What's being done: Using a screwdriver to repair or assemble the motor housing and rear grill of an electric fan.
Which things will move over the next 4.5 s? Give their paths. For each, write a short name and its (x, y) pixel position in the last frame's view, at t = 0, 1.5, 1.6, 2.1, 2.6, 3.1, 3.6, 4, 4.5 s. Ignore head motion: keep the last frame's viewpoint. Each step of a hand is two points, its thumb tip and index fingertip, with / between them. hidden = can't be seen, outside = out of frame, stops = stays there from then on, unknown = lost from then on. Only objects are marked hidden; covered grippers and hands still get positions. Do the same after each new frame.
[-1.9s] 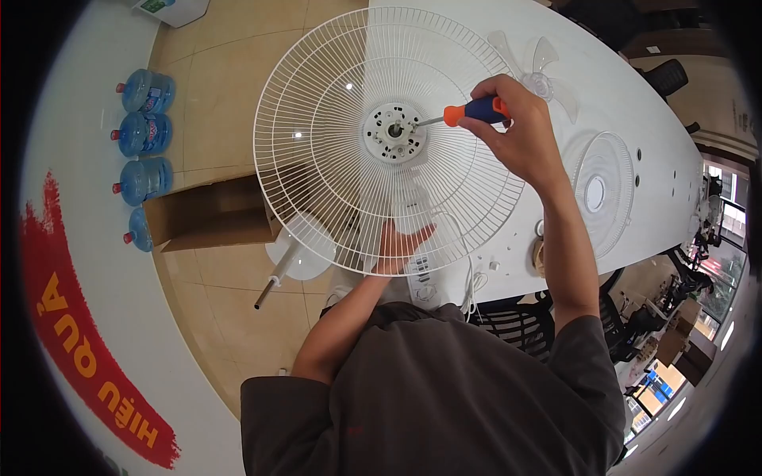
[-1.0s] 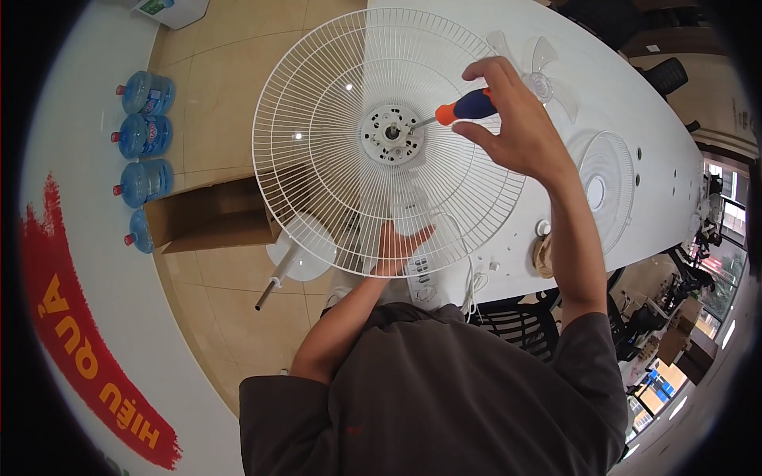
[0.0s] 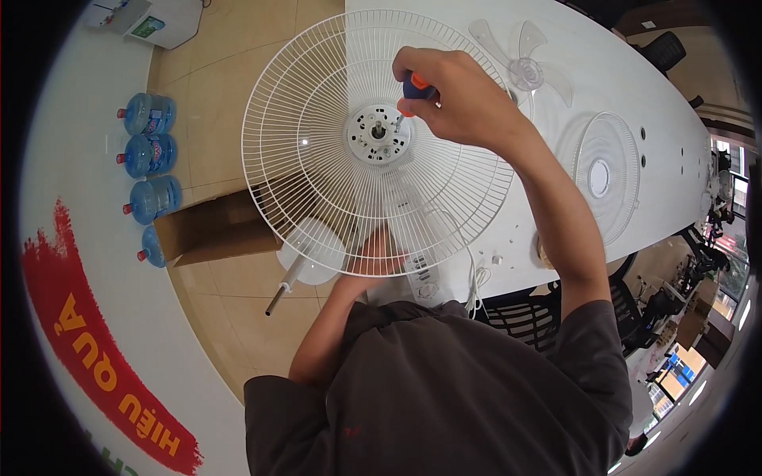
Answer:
blue and orange screwdriver: (413, 93) (405, 106) (404, 108) (400, 104) (395, 103) (407, 94) (405, 96) (405, 99) (399, 105)
left hand: (411, 255)/(398, 230) (391, 148)/(375, 117) (392, 148)/(375, 117) (392, 148)/(375, 117) (393, 146)/(375, 115) (392, 147)/(374, 116) stops
right hand: (409, 105)/(409, 83) (387, 104)/(390, 60) (389, 102)/(395, 61) (384, 106)/(407, 69) (379, 87)/(396, 64) (397, 97)/(415, 57) (400, 103)/(409, 55) (390, 94)/(417, 62) (393, 101)/(408, 68)

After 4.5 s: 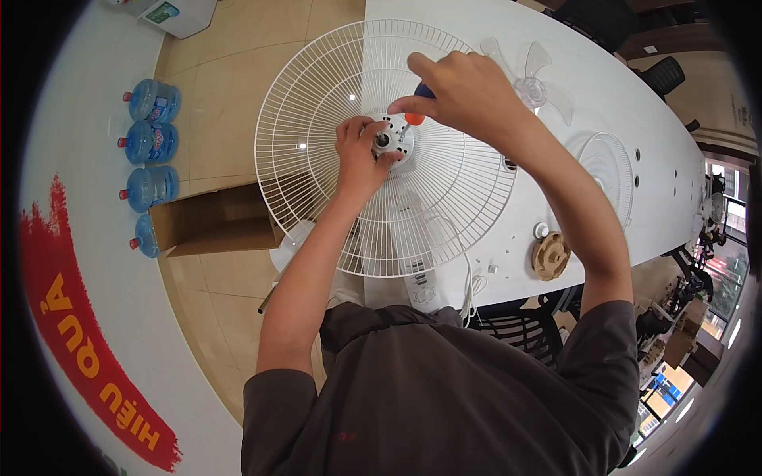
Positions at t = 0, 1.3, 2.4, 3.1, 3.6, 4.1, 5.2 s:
left hand: (398, 158)/(385, 127) (400, 156)/(387, 126) (404, 154)/(389, 125) (405, 154)/(390, 125) (406, 154)/(391, 125) (404, 155)/(389, 126) (382, 168)/(391, 132)
right hand: (411, 107)/(428, 78) (418, 90)/(434, 63) (428, 129)/(432, 89) (431, 113)/(443, 79) (426, 118)/(431, 82) (417, 103)/(448, 75) (418, 118)/(424, 96)

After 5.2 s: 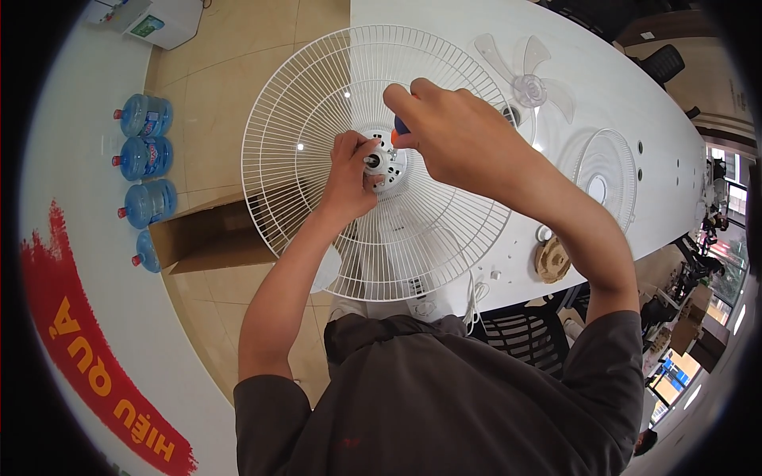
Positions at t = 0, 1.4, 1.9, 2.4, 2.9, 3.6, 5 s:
blue and orange screwdriver: (399, 132) (394, 131) (416, 125) (428, 134) stops
left hand: (373, 181)/(380, 144) (380, 177)/(366, 147) (381, 171)/(379, 138) (383, 170)/(386, 136) (386, 171)/(383, 139) (386, 175)/(383, 142) (392, 171)/(374, 154)
right hand: (403, 136)/(409, 111) (396, 142)/(413, 116) (415, 128)/(433, 102) (424, 134)/(445, 111) (431, 142)/(454, 119) (428, 147)/(450, 126) (430, 141)/(446, 121)

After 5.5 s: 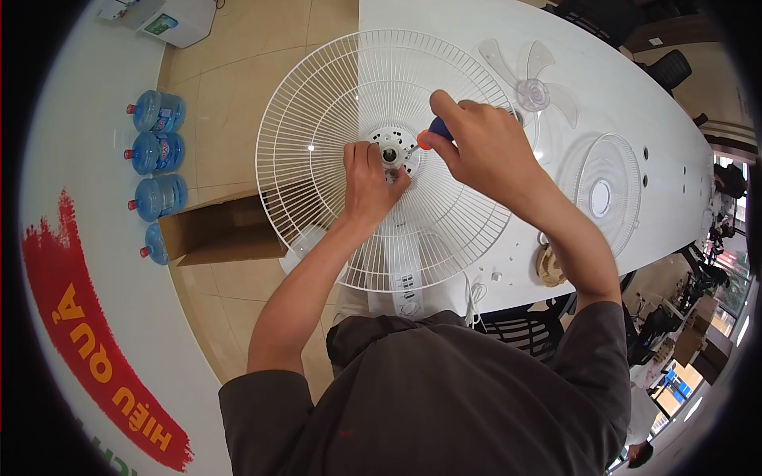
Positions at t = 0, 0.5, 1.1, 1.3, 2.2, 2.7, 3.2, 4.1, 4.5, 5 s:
blue and orange screwdriver: (431, 136) (433, 132) (433, 135) (433, 137) (427, 135) (425, 137) (428, 140) (450, 139) (457, 138) (456, 138)
right hand: (425, 139)/(446, 119) (458, 138)/(446, 112) (448, 142)/(450, 122) (442, 148)/(457, 120) (429, 144)/(443, 117) (426, 146)/(440, 121) (437, 152)/(445, 125) (456, 151)/(467, 123) (463, 151)/(475, 124) (462, 150)/(473, 123)

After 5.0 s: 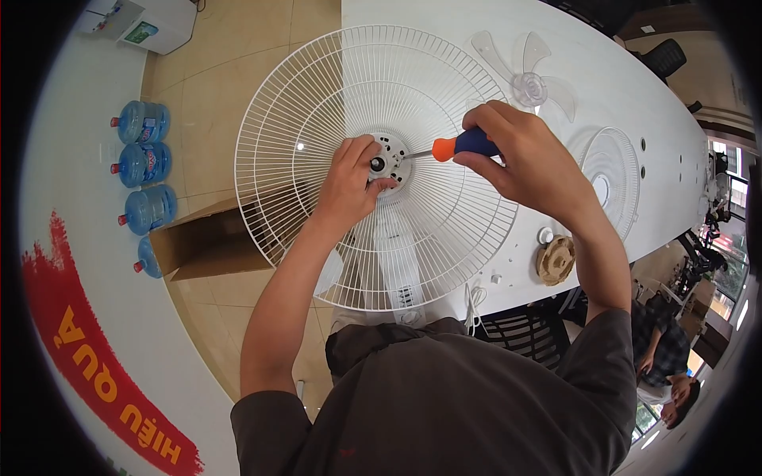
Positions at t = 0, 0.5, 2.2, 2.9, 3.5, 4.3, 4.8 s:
blue and orange screwdriver: (454, 146) (447, 148) (420, 148) (422, 97) (436, 134) (426, 130) (417, 135)
white fan body with rear wire grill: (377, 164) (376, 165) (380, 159) (383, 137) (384, 152) (382, 157) (377, 161)
left hand: (393, 185)/(379, 149) (394, 185)/(376, 148) (398, 176)/(378, 142) (399, 156)/(380, 127) (402, 169)/(382, 141) (398, 174)/(378, 141) (394, 176)/(375, 143)
right hand: (461, 160)/(472, 130) (453, 162)/(466, 130) (412, 160)/(430, 115) (425, 95)/(442, 61) (434, 132)/(462, 97) (417, 143)/(442, 94) (409, 150)/(425, 100)

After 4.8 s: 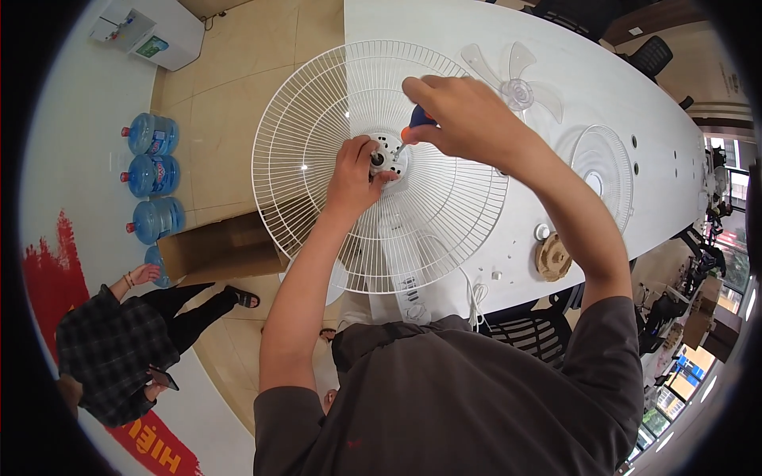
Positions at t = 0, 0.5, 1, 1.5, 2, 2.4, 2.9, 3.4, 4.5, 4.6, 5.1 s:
right hand: (405, 142)/(416, 99) (398, 146)/(409, 100) (405, 128)/(411, 97) (396, 155)/(417, 101) (409, 131)/(425, 103) (421, 142)/(421, 108) (415, 147)/(427, 98) (407, 148)/(419, 92) (410, 147)/(409, 115) (412, 141)/(414, 113) (409, 136)/(424, 112)

